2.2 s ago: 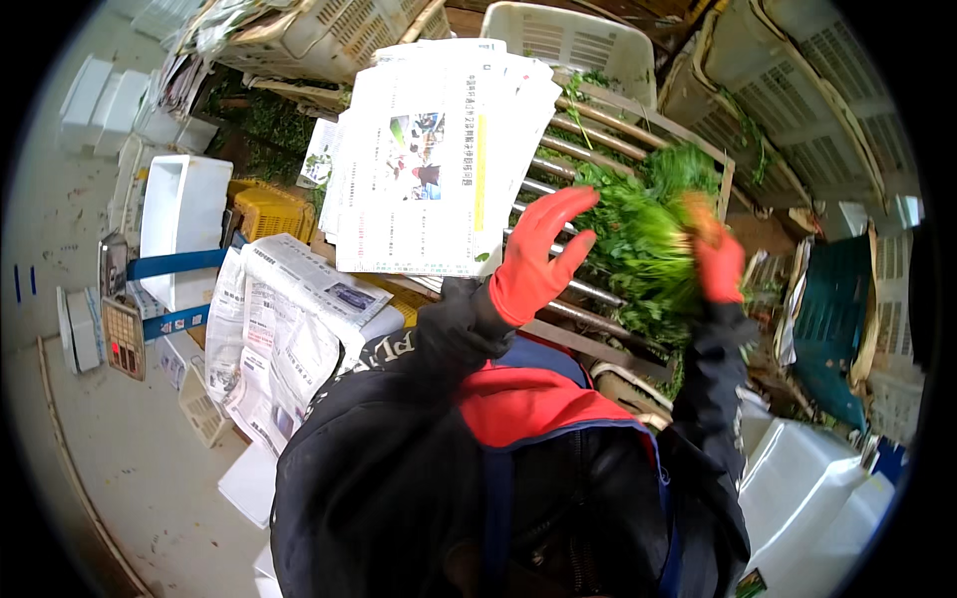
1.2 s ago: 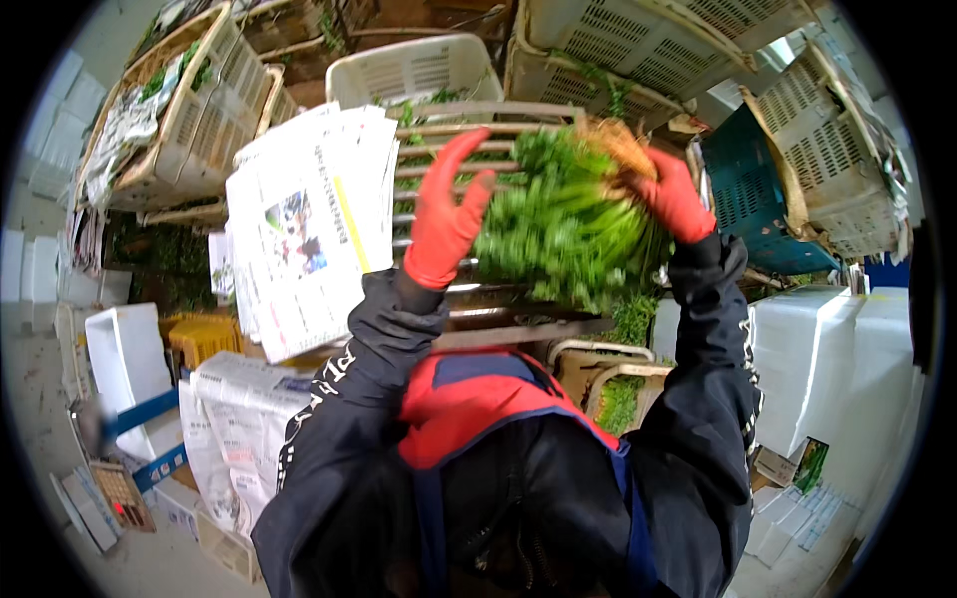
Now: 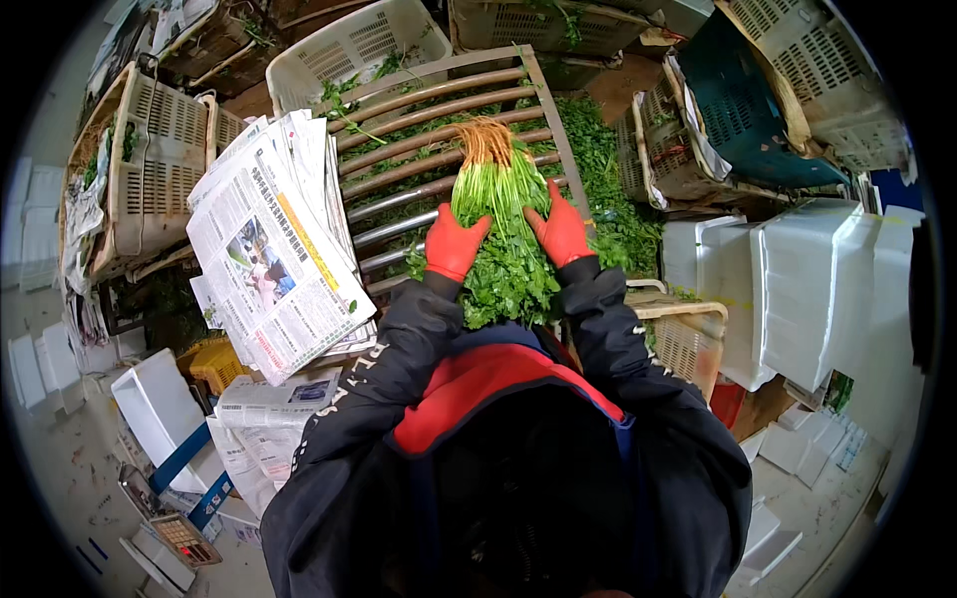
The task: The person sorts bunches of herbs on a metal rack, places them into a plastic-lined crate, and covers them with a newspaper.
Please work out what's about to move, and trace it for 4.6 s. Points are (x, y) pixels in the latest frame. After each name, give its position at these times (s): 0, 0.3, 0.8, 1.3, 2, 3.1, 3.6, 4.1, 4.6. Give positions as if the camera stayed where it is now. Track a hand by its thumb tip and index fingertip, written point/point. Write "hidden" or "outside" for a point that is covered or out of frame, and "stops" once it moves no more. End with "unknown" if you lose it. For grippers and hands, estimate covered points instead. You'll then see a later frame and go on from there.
left hand: (489, 219)/(457, 213) (491, 217)/(457, 213) (491, 217)/(457, 211) (488, 216)/(457, 208) (490, 216)/(459, 209) (537, 207)/(539, 188) (519, 217)/(520, 210) (507, 208)/(508, 204) (507, 207)/(508, 201)
right hand: (524, 211)/(550, 179) (539, 197)/(558, 176) (554, 115)/(554, 115) (514, 142)/(518, 145) (528, 158)/(534, 151) (532, 217)/(531, 208) (551, 172)/(551, 168) (545, 186)/(561, 170) (533, 174)/(545, 165)

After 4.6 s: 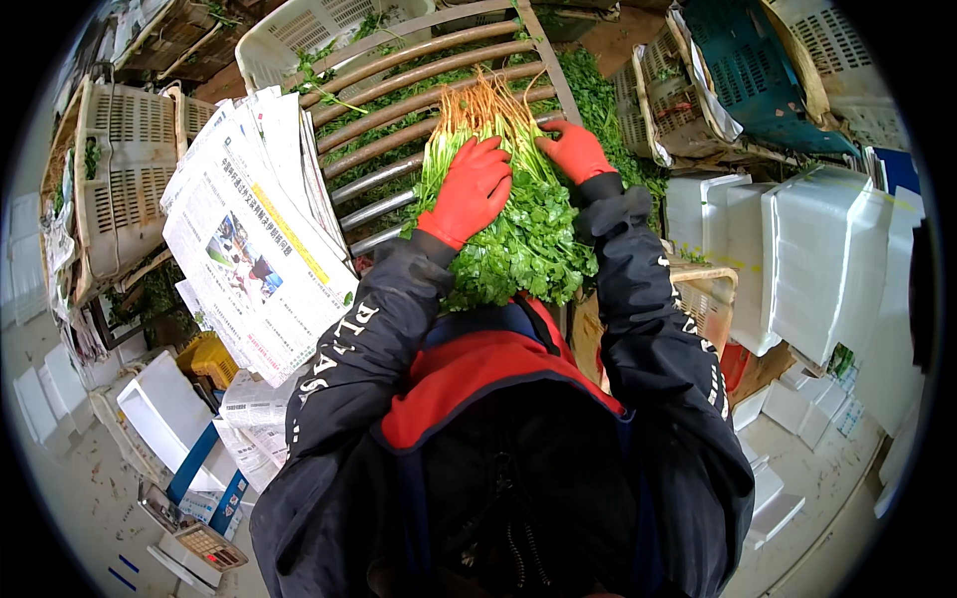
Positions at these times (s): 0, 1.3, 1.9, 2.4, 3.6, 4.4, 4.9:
bunch of cilantro with roots: (507, 196) (504, 195) (509, 195) (499, 196) (491, 201) (490, 242) (316, 550)
left hand: (508, 176)/(509, 169) (520, 180)/(525, 164) (517, 180)/(523, 163) (518, 184)/(519, 172) (490, 180)/(450, 180) (507, 197)/(461, 185) (329, 478)/(309, 470)
right hand: (535, 136)/(547, 124) (543, 138)/(551, 119) (529, 137)/(532, 127) (519, 155)/(534, 141) (517, 170)/(523, 144) (531, 162)/(525, 139) (308, 485)/(280, 490)

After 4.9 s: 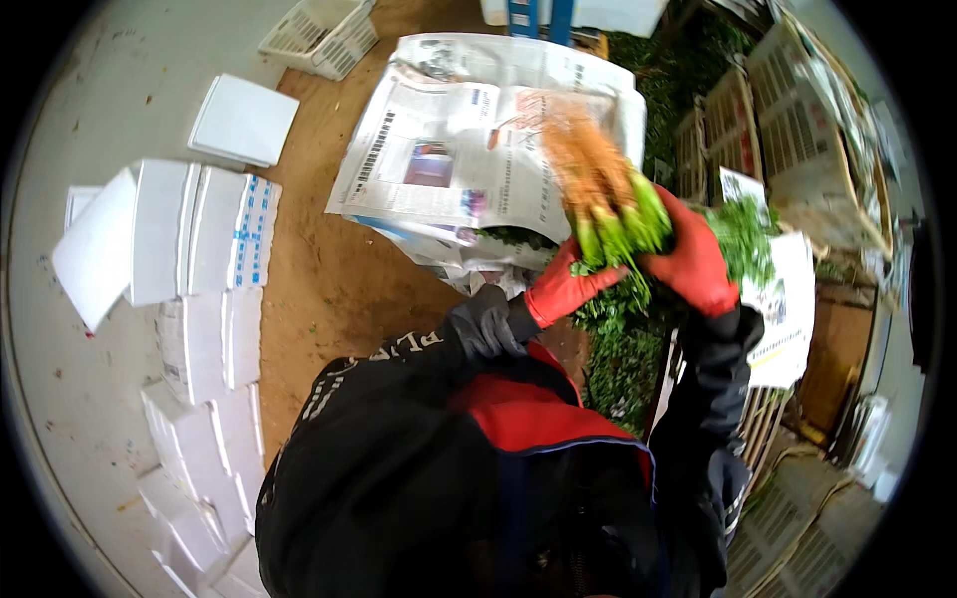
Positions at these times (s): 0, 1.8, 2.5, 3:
bunch of cilantro with roots: (628, 232) (436, 112) (436, 113) (489, 214)
left hand: (623, 274)/(623, 233) (445, 124)/(435, 101) (461, 136)/(472, 118) (592, 282)/(610, 278)
right hand: (646, 252)/(651, 193) (483, 110)/(507, 94) (535, 342)/(547, 326) (458, 492)/(468, 494)

